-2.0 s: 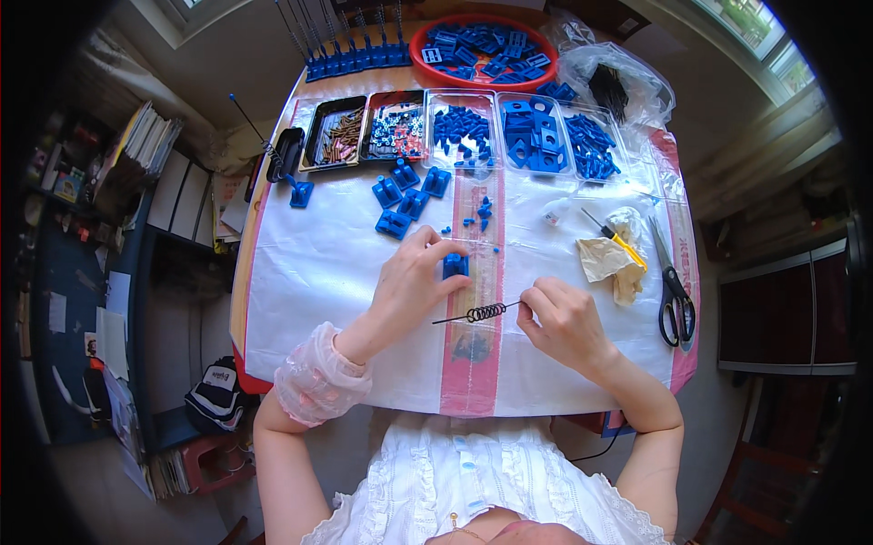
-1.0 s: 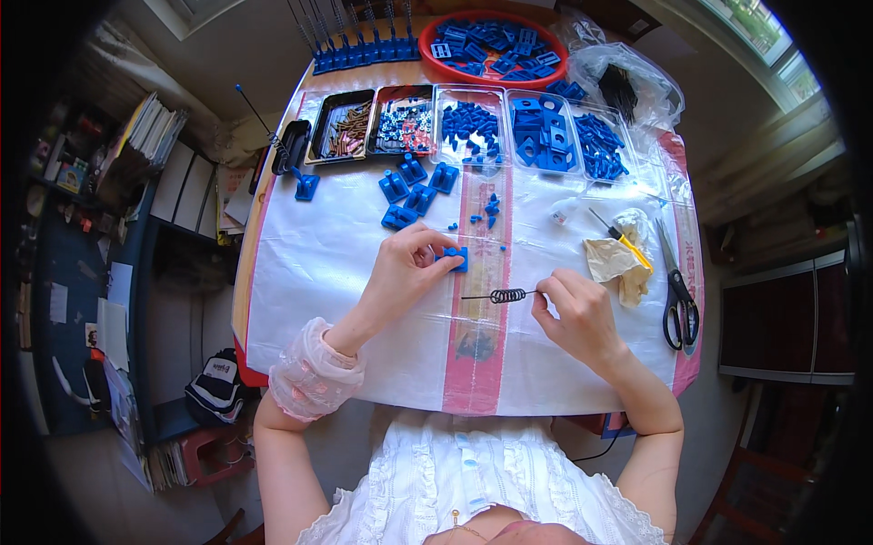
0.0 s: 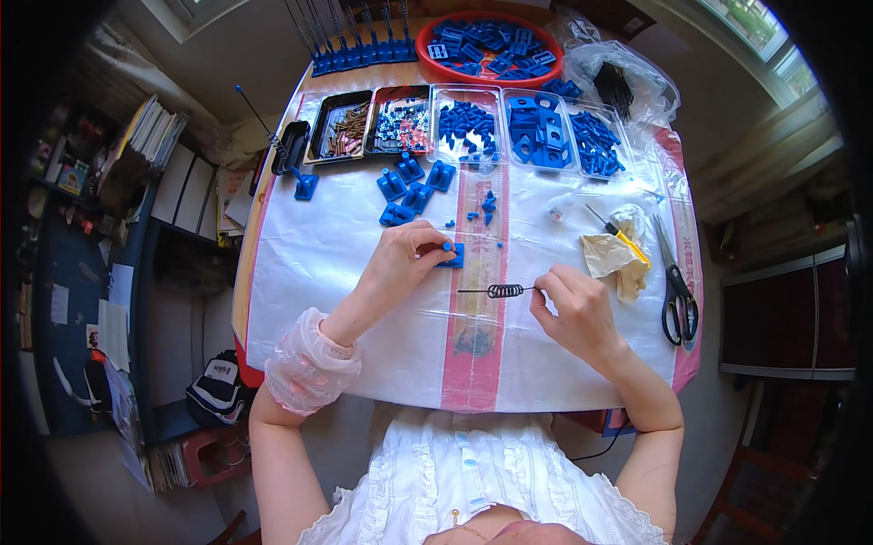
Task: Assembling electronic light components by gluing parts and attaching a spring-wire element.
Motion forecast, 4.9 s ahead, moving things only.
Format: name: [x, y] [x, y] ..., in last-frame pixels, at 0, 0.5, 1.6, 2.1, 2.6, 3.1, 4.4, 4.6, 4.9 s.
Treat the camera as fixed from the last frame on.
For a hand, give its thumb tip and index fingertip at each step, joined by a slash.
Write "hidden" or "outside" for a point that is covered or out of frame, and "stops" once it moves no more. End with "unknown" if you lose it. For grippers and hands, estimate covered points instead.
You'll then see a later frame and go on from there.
black coiled antenna wire: [505, 290] [494, 297] [496, 284] [489, 275] [442, 240] [445, 241] [414, 236] stops
small white glue bottle: [558, 208] [558, 208] [558, 208] [558, 208] [561, 206] [611, 230] [614, 247] stops
left hand: [445, 253]/[448, 246] [477, 313]/[478, 275] [455, 280]/[454, 247] [501, 284]/[503, 266] [459, 250]/[459, 233] [462, 250]/[461, 236] [435, 232]/[434, 234] stops
right hand: [542, 292]/[550, 295] [537, 293]/[546, 298] [546, 285]/[554, 291] [540, 282]/[551, 280] [557, 222]/[575, 203] [597, 235]/[605, 226] [626, 241]/[622, 248] stops

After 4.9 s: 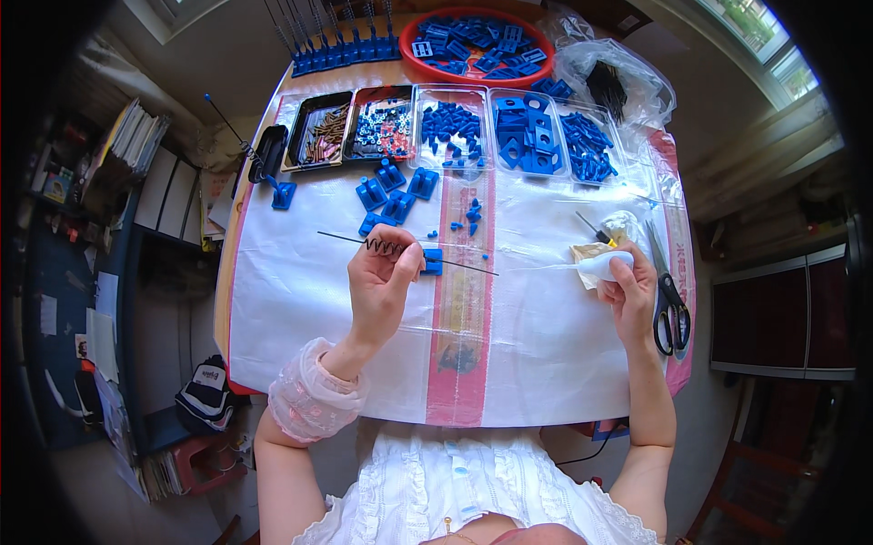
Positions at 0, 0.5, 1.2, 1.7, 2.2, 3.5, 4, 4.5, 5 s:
black coiled antenna wire: [390, 249] [390, 248] [388, 246] [387, 245] [382, 240] [375, 236] [381, 240] stops
small white glue bottle: [606, 264] [607, 274] [607, 280] [607, 290] [603, 261] [609, 264] [604, 269] [598, 270] [596, 271]
right hand: [615, 257]/[613, 266] [614, 267]/[611, 274] [611, 278]/[610, 280] [609, 292]/[612, 286] [612, 265]/[600, 242] [620, 258]/[607, 250] [616, 259]/[610, 260] [607, 263]/[605, 264] [605, 262]/[601, 260]

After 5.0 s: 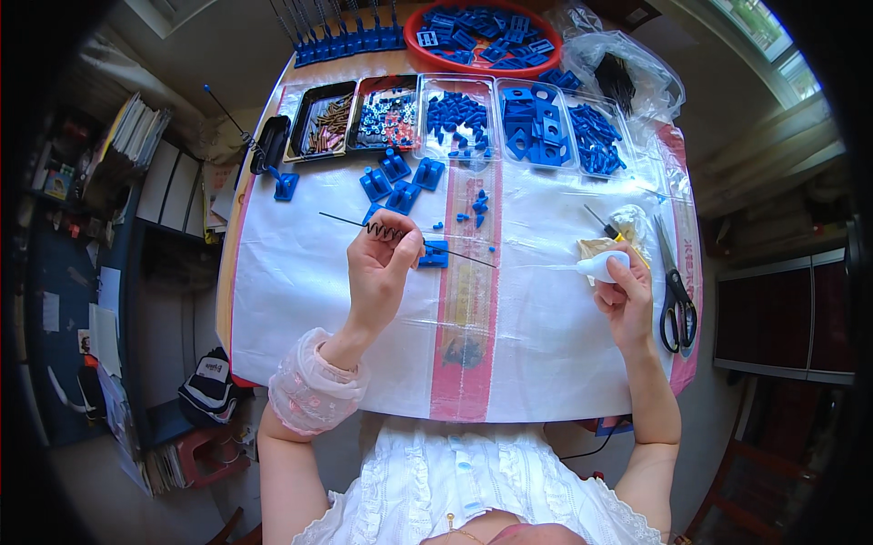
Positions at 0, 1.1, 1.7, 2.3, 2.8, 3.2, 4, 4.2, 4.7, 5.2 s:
small white glue bottle: [604, 266] [609, 269] [615, 276] [612, 274] [611, 275] [610, 274] [611, 273] [611, 273] [610, 279] [576, 321]
right hand: [614, 257]/[610, 255] [618, 262]/[617, 266] [619, 272]/[621, 274] [617, 271]/[617, 273] [616, 269]/[617, 272] [617, 269]/[616, 271] [617, 267]/[616, 269] [616, 267]/[616, 269] [604, 284]/[620, 270] [574, 320]/[570, 322]

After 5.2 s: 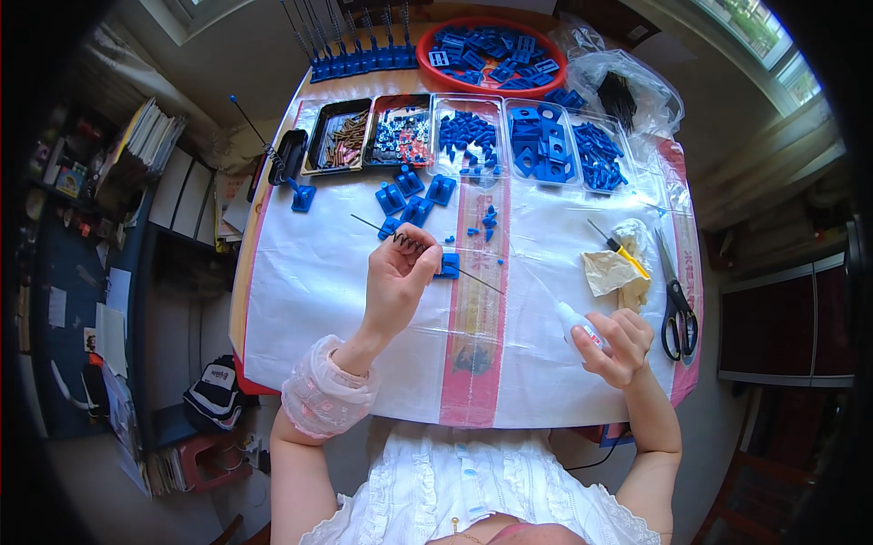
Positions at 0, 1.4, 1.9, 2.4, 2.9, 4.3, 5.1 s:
black coiled antenna wire: [412, 245] [406, 290] stops
small white glue bottle: [580, 328] [549, 341] [494, 319] [487, 333] [489, 339] stops
crumpled beige tissue: [614, 277] [614, 277] [614, 277] [593, 269] [568, 279] [564, 276] [559, 276]
left hand: [437, 248]/[434, 253] [538, 342]/[556, 326] [502, 298]/[516, 307] [502, 334]/[494, 335] [504, 344]/[502, 340] stops
right hand: [578, 328]/[574, 329] [558, 349]/[552, 343] [574, 304]/[568, 295] [585, 277]/[586, 272] [561, 284]/[562, 276] [560, 291]/[563, 280] [558, 292]/[565, 274]

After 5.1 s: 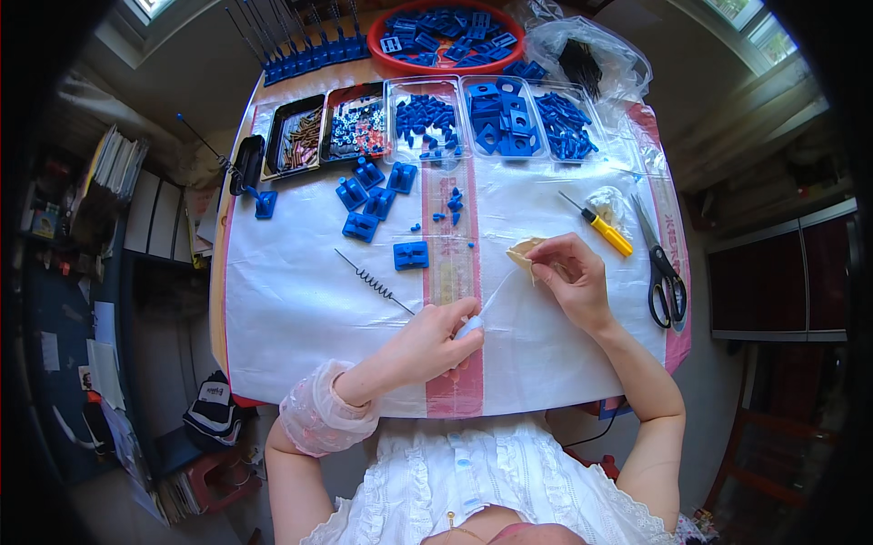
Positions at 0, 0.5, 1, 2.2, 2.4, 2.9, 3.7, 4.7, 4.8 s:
crumpled beige tissue: [528, 256] [529, 256] [531, 257] [530, 258] [530, 258] [533, 257] [549, 245] [555, 247] [565, 238]
right hand: [535, 269]/[540, 251] [535, 269]/[544, 257] [536, 270]/[553, 252] [537, 260]/[565, 245] [533, 264]/[560, 243] [533, 267]/[561, 247] [554, 244]/[586, 236] [552, 255]/[577, 247] [570, 243]/[592, 236]

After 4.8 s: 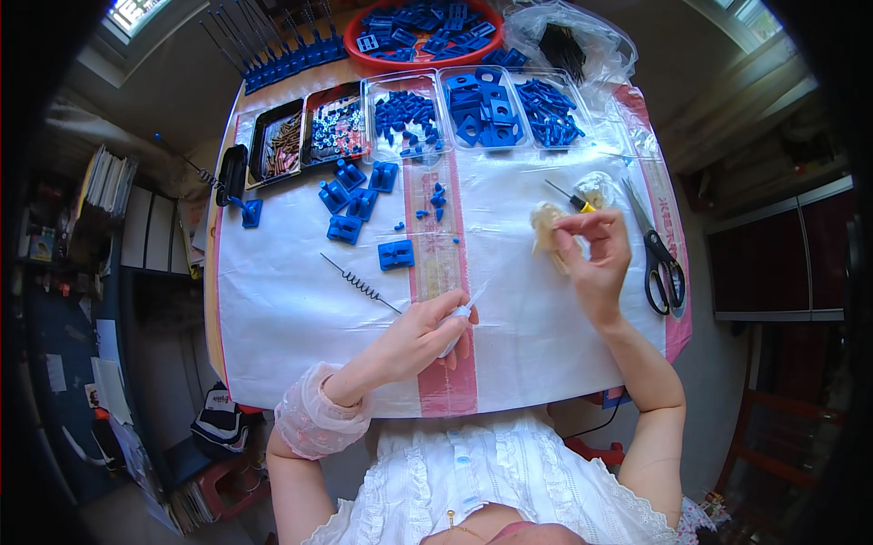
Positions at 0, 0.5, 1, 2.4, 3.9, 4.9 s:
black coiled antenna wire: [364, 286] [364, 286] [364, 286] [367, 291] [364, 241] [369, 238]
small white glue bottle: [454, 324] [434, 291] [436, 281] [563, 241] [584, 215] [583, 220]
crumpled beige tissue: [550, 229] [571, 226] stops
left hand: [466, 315]/[472, 324] [433, 265]/[450, 265] [429, 260]/[448, 252] [371, 270]/[357, 303] [391, 242]/[386, 237] [390, 238]/[385, 236]
right hand: [559, 233]/[580, 224] [576, 231]/[586, 219] [579, 229]/[577, 213] [581, 229]/[555, 217] [602, 206]/[596, 212] [600, 207]/[595, 213]

